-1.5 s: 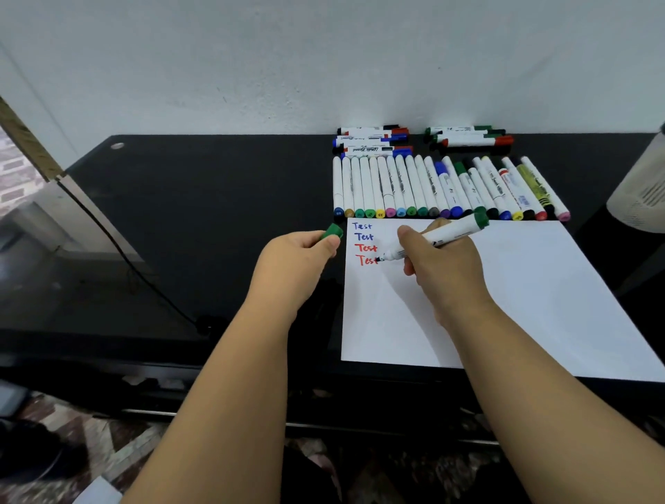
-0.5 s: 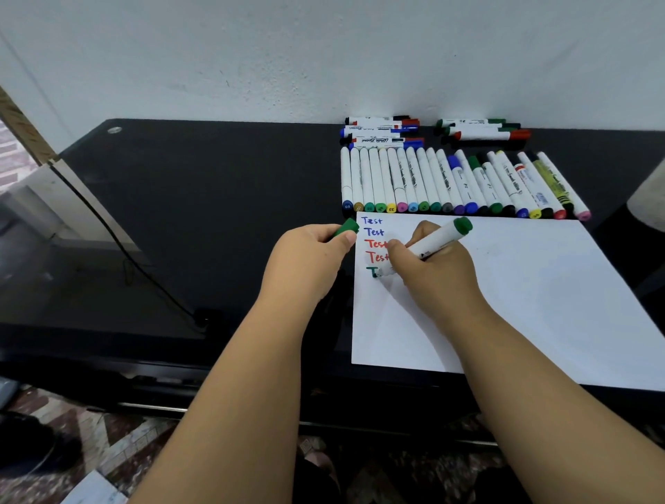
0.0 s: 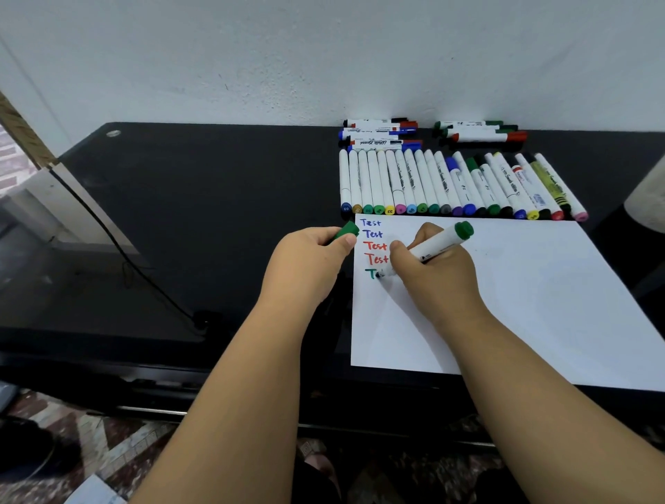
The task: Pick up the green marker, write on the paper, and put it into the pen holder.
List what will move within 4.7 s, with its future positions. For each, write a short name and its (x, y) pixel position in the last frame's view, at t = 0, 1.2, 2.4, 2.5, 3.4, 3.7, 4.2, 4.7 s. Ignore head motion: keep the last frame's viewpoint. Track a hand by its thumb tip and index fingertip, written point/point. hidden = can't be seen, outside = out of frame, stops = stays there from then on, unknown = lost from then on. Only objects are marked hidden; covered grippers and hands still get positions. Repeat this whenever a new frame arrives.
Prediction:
white marker with green ends: (428, 248) (465, 235) (460, 238) (462, 239) (465, 230) (478, 234) outside outside
green marker cap: (348, 230) (355, 238) (406, 250) (409, 250) (417, 245) (430, 246) outside outside
left hand: (349, 226)/(352, 225) (358, 234)/(358, 226) (418, 253)/(421, 239) (420, 253)/(424, 239) (426, 246)/(436, 240) (445, 242)/(437, 232) (581, 170)/(539, 149) (542, 203)/(504, 163)
right hand: (396, 239)/(419, 258) (431, 227)/(452, 242) (459, 220)/(470, 233) (465, 222)/(469, 236) (458, 222)/(461, 224) (496, 214)/(505, 194) outside outside

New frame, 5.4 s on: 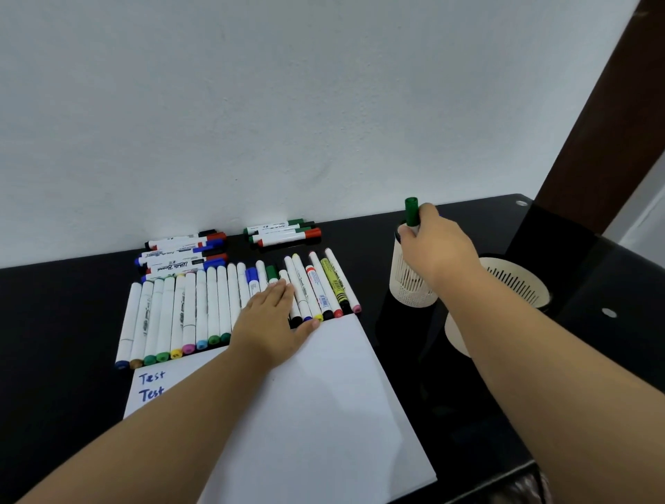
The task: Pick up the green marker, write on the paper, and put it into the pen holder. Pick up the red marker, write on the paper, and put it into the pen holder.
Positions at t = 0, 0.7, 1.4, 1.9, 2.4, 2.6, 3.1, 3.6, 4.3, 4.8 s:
white marker with red ends: (288, 238) (288, 238) (288, 238) (285, 241) (287, 236) (290, 236) (279, 346) (247, 409) (215, 421) (191, 430)
green marker cap: (412, 210) (411, 232) stops
red marker cap: (313, 234) (313, 234) hidden hidden hidden (318, 276) (257, 396) (209, 454) (184, 468) (156, 485)
left hand: (317, 311)/(290, 273) (317, 313)/(291, 275) (286, 295)/(272, 264) (285, 295)/(272, 263) (285, 296)/(271, 265) (286, 299)/(271, 270) (265, 400)/(275, 403) (219, 455)/(217, 421) (191, 468)/(185, 436) (165, 482)/outside
right hand: (406, 219)/(417, 222) (404, 226)/(409, 221) (305, 240)/(304, 230) (299, 239)/(291, 233) (299, 237)/(291, 228) (293, 244)/(291, 231) (268, 349)/(269, 347) (231, 381)/(235, 407) (204, 393)/(202, 426) (179, 404)/(174, 435)

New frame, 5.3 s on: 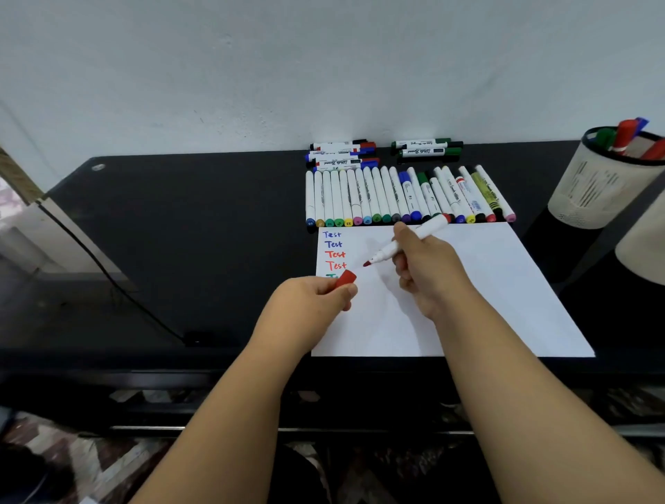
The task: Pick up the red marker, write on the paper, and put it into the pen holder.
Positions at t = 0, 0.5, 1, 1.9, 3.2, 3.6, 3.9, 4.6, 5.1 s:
white marker with red ends: (409, 239) (384, 261) (370, 268) (380, 268) (416, 249) (386, 254) (379, 250) (387, 259) (383, 256)
red marker cap: (345, 279) (301, 265) (308, 266) (307, 267) (338, 277) (342, 277) (336, 270) (348, 279) (346, 274)
left hand: (353, 279)/(354, 296) (308, 266)/(301, 256) (314, 267)/(306, 255) (314, 268)/(302, 254) (347, 285)/(338, 260) (354, 283)/(349, 260) (352, 275)/(350, 264) (357, 281)/(360, 274) (352, 272)/(355, 265)
right hand: (395, 224)/(387, 246) (353, 249)/(365, 259) (341, 252)/(357, 273) (357, 257)/(372, 272) (387, 242)/(406, 250) (357, 238)/(380, 251) (377, 234)/(368, 245) (386, 255)/(380, 253) (381, 249)/(377, 251)

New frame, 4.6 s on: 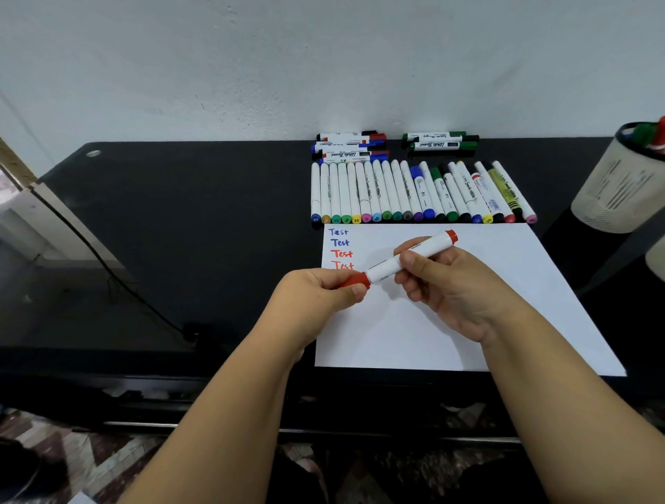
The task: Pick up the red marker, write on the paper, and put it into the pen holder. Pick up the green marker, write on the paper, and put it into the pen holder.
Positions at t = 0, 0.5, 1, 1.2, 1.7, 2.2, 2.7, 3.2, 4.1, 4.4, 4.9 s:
white marker with red ends: (399, 262) (395, 258) (418, 244) (462, 223) outside (664, 133) (660, 137) outside (662, 139) stops
white marker with green ends: (444, 146) (444, 146) (444, 146) (444, 146) (444, 146) (444, 146) (444, 146) (444, 146) (444, 146) (440, 148) (462, 132)
red marker cap: (355, 282) (353, 276) (381, 256) (432, 227) outside outside (664, 130) outside (663, 138) stops
left hand: (367, 285)/(371, 277) (361, 275)/(365, 267) (397, 255)/(394, 249) (450, 223)/(447, 212) (510, 209)/(480, 183) (490, 206)/(467, 175) (490, 207)/(468, 175) (495, 207)/(467, 175) (455, 189)/(444, 159) (454, 192)/(444, 161) (454, 191)/(440, 162)
right hand: (400, 258)/(392, 255) (394, 251)/(389, 253) (435, 235)/(427, 217) (475, 230)/(462, 213) outside (660, 125)/(664, 133) (662, 128)/outside outside (470, 147)/(462, 137) (454, 149)/(444, 138) (475, 138)/(472, 130)

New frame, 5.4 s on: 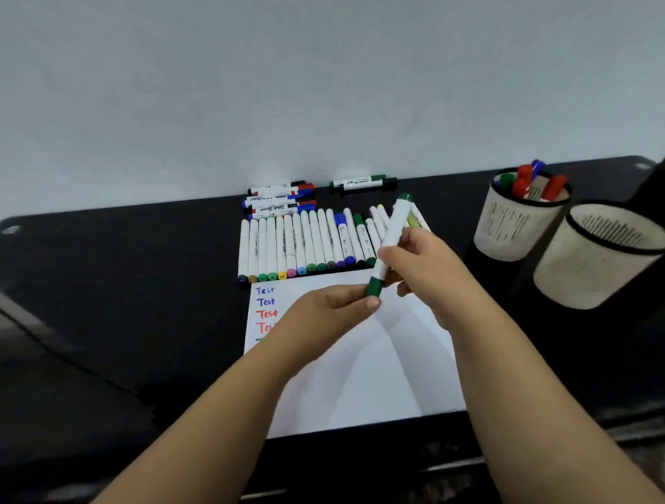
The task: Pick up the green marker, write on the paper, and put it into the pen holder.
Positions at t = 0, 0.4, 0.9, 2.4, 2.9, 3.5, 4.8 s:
white marker with green ends: (389, 247) (357, 312) (333, 310) (292, 314) (325, 295) (303, 341) (308, 342)
green marker cap: (373, 288) (335, 343) (317, 338) (281, 338) (245, 338) (235, 330) (242, 331)
left hand: (381, 296)/(387, 285) (341, 349)/(347, 349) (321, 342)/(318, 369) (275, 346)/(284, 364) (243, 342)/(253, 353) (231, 335)/(229, 318) (237, 338)/(237, 320)
right hand: (379, 249)/(378, 249) (342, 287)/(342, 314) (327, 286)/(325, 312) (285, 297)/(277, 319) (309, 276)/(309, 295) (283, 326)/(301, 348) (287, 329)/(305, 349)

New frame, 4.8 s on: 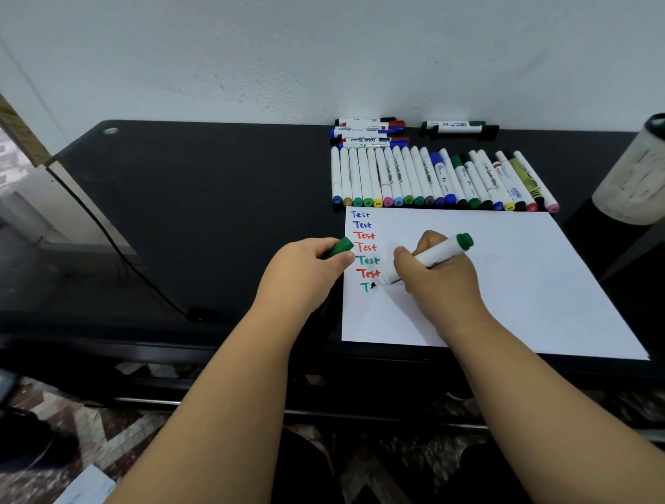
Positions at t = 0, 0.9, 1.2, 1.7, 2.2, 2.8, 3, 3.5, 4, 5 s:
white marker with green ends: (425, 259) (437, 256) (445, 252) (441, 243) (435, 239) (433, 243) (433, 243) (439, 231) (555, 191) outside
green marker cap: (341, 246) (340, 248) (344, 251) (378, 262) (380, 255) (384, 257) (387, 258) (398, 248) (533, 195) outside
left hand: (350, 244)/(343, 231) (350, 245)/(343, 232) (356, 250)/(350, 235) (393, 271)/(392, 243) (395, 262)/(394, 246) (399, 254)/(386, 238) (400, 255)/(387, 239) (414, 246)/(402, 239) (536, 186)/(516, 192) (507, 187)/(485, 162)
right hand: (398, 245)/(421, 265) (414, 244)/(435, 262) (422, 244)/(444, 257) (421, 223)/(453, 241) (411, 217)/(441, 238) (407, 228)/(441, 244) (408, 229)/(438, 244) (470, 199)/(497, 193) (556, 195)/(554, 180) outside

